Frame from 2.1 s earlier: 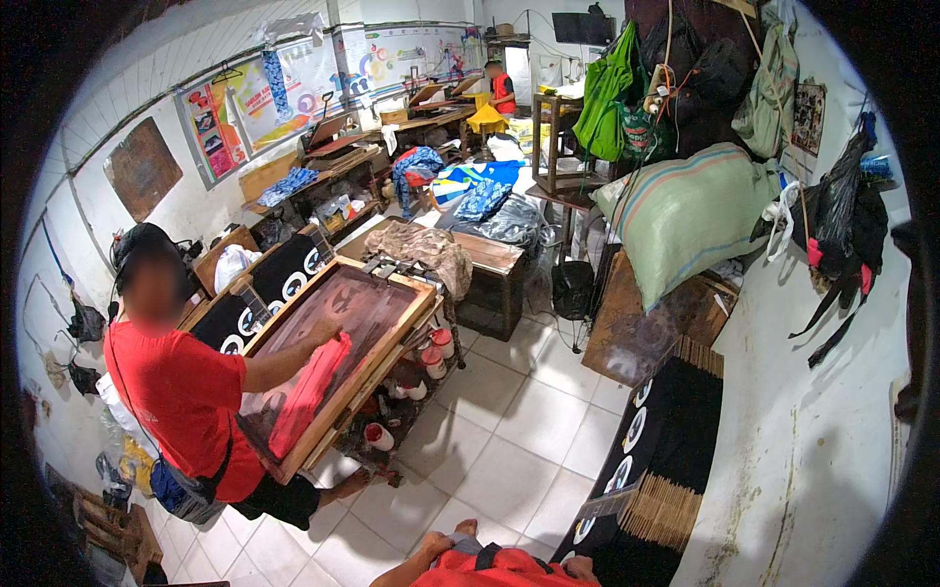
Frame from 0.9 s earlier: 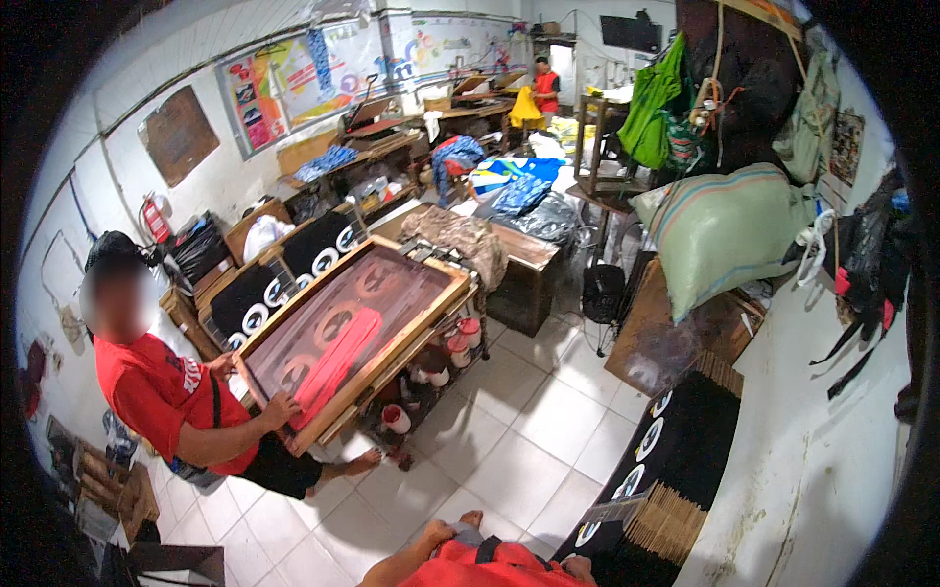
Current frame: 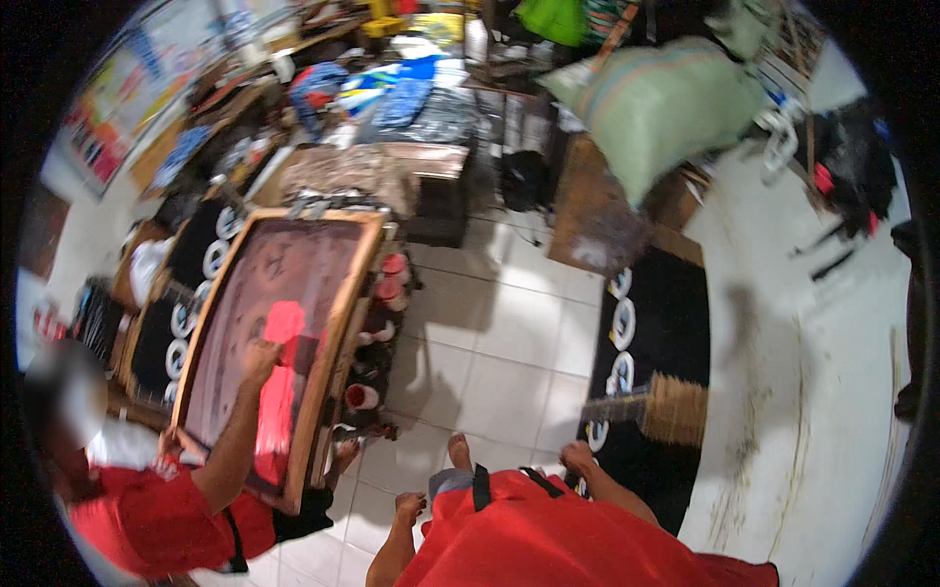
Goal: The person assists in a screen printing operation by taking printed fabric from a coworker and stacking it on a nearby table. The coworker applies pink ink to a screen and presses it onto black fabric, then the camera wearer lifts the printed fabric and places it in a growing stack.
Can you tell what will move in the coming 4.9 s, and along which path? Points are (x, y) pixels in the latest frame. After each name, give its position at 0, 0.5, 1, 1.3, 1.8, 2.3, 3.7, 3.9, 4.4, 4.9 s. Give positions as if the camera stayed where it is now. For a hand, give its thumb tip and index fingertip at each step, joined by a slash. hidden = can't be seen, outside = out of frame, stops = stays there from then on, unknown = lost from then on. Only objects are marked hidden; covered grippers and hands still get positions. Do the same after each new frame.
board with black cat-print fabric: hidden hidden hidden hidden hidden (317, 373) (397, 372) (474, 353) (567, 275) (584, 385)
left hand: (421, 492)/(424, 496) (414, 450)/(415, 451) (393, 489)/(395, 492) (384, 506)/(385, 510) (405, 470)/(408, 476) (393, 475)/(394, 479) (269, 478)/(262, 477) (323, 376)/(312, 367) (476, 68)/(432, 92) (689, 266)/(619, 218)
right hand: (561, 454)/(562, 457) (555, 479)/(558, 480) (570, 445)/(569, 447) (535, 413)/(532, 412) (545, 454)/(547, 452) (539, 445)/(540, 446) (499, 441)/(495, 425) (590, 472)/(588, 454) (621, 478)/(631, 446) (569, 546)/(569, 528)

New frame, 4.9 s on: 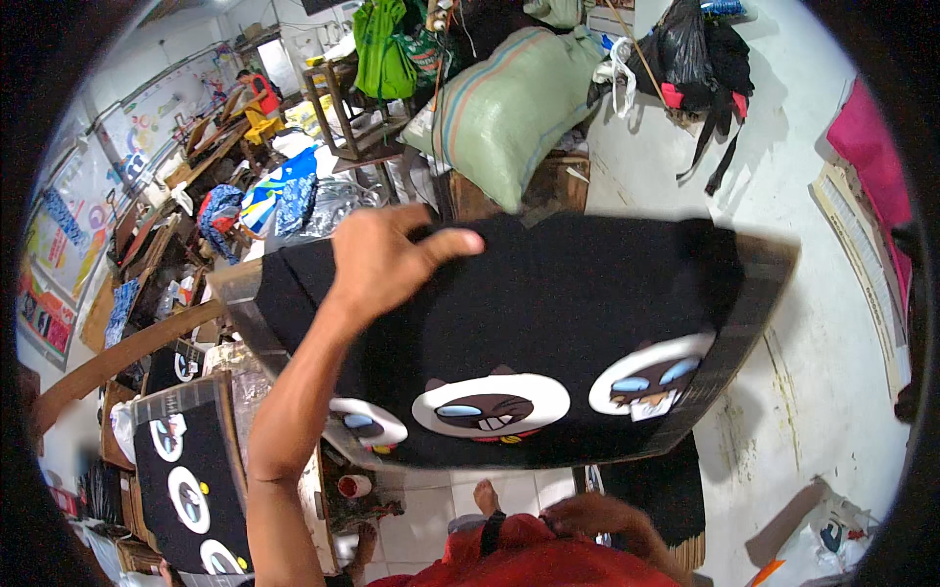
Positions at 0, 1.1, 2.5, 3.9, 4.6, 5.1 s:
board with black cat-print fabric: (492, 382) (537, 392) (557, 318) stops
left hand: (472, 247)/(415, 241) (434, 517)/(423, 509) (467, 472)/(465, 478) (422, 487)/(426, 490) (416, 457)/(417, 461) (423, 478)/(427, 482)
right hand: (561, 527)/(556, 512) (561, 379)/(566, 374) (574, 313)/(579, 311) (584, 433)/(593, 430) (575, 448)/(584, 444) (577, 451)/(584, 450)

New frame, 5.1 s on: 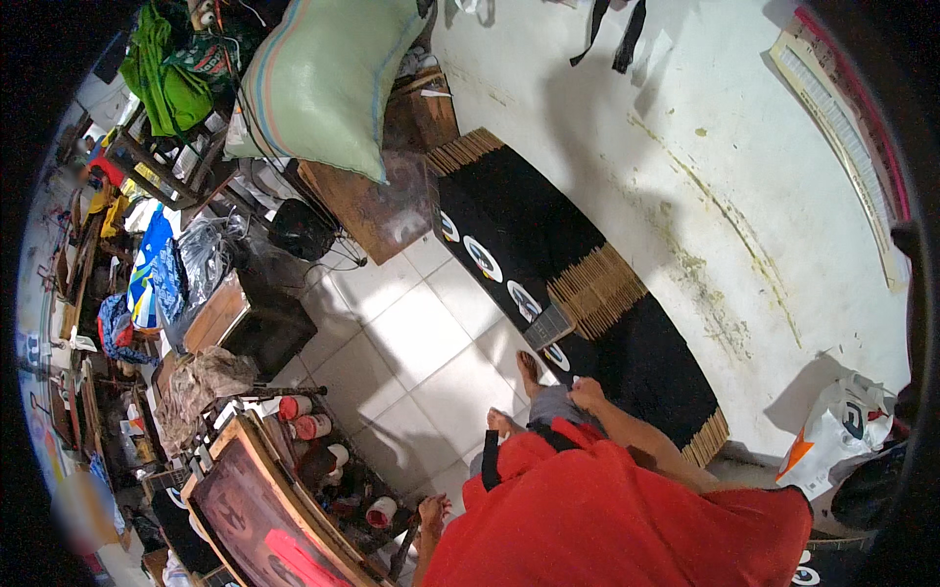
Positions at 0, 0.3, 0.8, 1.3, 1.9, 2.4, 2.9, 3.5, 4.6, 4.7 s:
left hand: (439, 494)/(445, 494) (437, 473)/(440, 472) (475, 496)/(481, 498) (520, 500)/(520, 500) (531, 503)/(527, 501) (528, 506)/(529, 510) (528, 510)/(528, 511) (528, 507)/(530, 509) (520, 521)/(521, 521) (516, 523)/(516, 524)
right hand: (569, 399)/(575, 393) (575, 409)/(581, 405) (574, 389)/(579, 390) (595, 398)/(603, 393) (589, 393)/(591, 399) (583, 396)/(587, 400) (578, 398)/(582, 402) (589, 403)/(589, 399) (565, 395)/(567, 400) (560, 400)/(561, 400)

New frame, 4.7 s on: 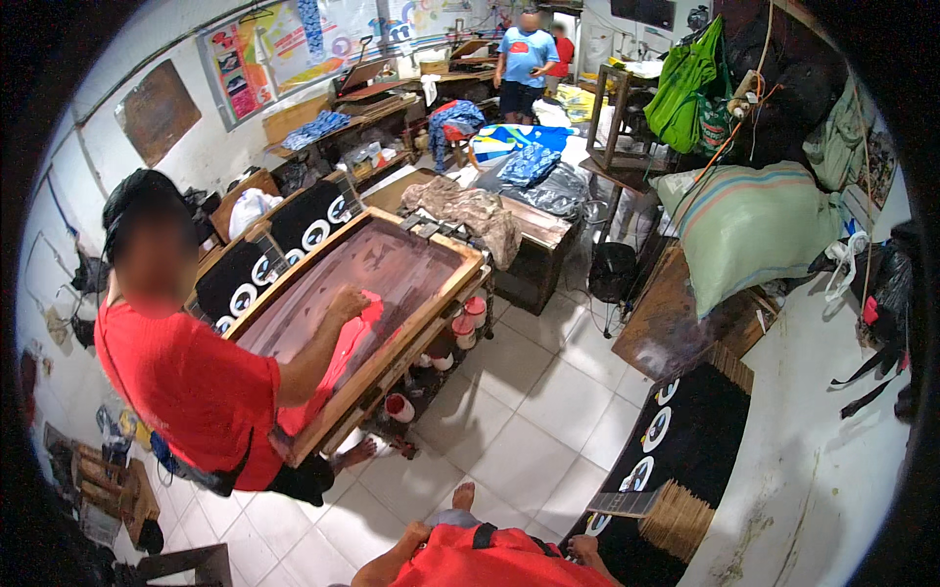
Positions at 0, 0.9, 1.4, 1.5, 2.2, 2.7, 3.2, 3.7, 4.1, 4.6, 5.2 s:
board with black cat-print fabric: hidden hidden (360, 336) (360, 336) (343, 289) (443, 391) (563, 458) (595, 547) outside (548, 580) (569, 584)
left hand: (434, 537)/(431, 537) (434, 486)/(432, 490) (405, 488)/(400, 489) (363, 471)/(352, 474) (307, 438)/(307, 448) (293, 440)/(286, 436) (469, 255)/(456, 234) (674, 350)/(628, 323) outside (537, 576)/(555, 564) (396, 566)/(394, 553)
right hand: (567, 543)/(566, 544) (547, 539)/(550, 542) (569, 516)/(564, 517) (555, 507)/(552, 505) (389, 340)/(388, 343) (501, 473)/(503, 461) (552, 581)/(572, 562) outside outside outside outside

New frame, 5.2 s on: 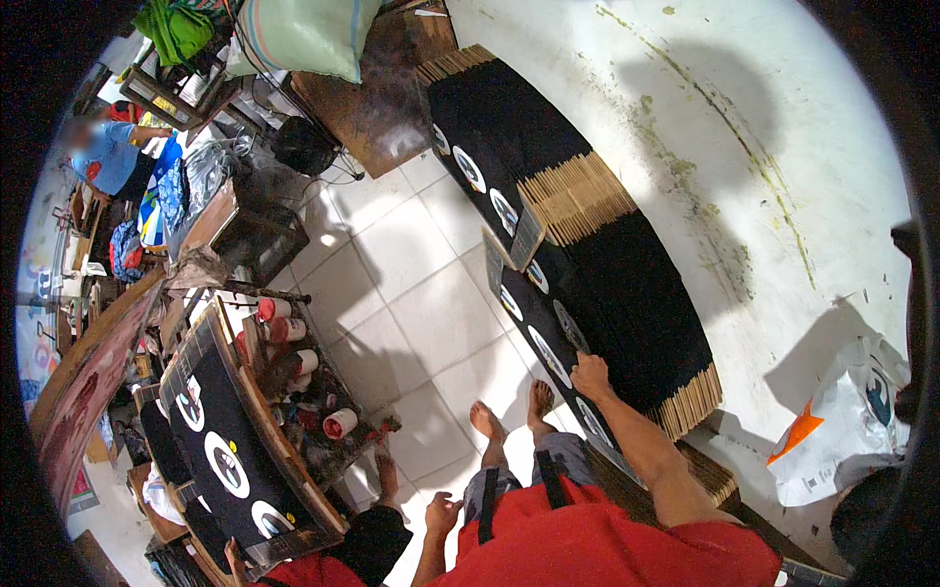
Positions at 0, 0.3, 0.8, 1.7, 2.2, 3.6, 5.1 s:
board with black cat-print fabric: (551, 349) (569, 325) (572, 316) (551, 301) (540, 317) (323, 433) (323, 433)
left hand: (461, 503)/(448, 497) (456, 499)/(444, 497) (465, 514)/(454, 511) (456, 503)/(445, 502) (460, 500)/(449, 499) (431, 426)/(433, 432) (453, 427)/(455, 429)
right hand: (577, 368)/(580, 360) (589, 357)/(593, 349) (594, 350)/(598, 344) (600, 348)/(604, 339) (595, 351)/(598, 341) (564, 338)/(569, 337) (529, 312)/(529, 312)

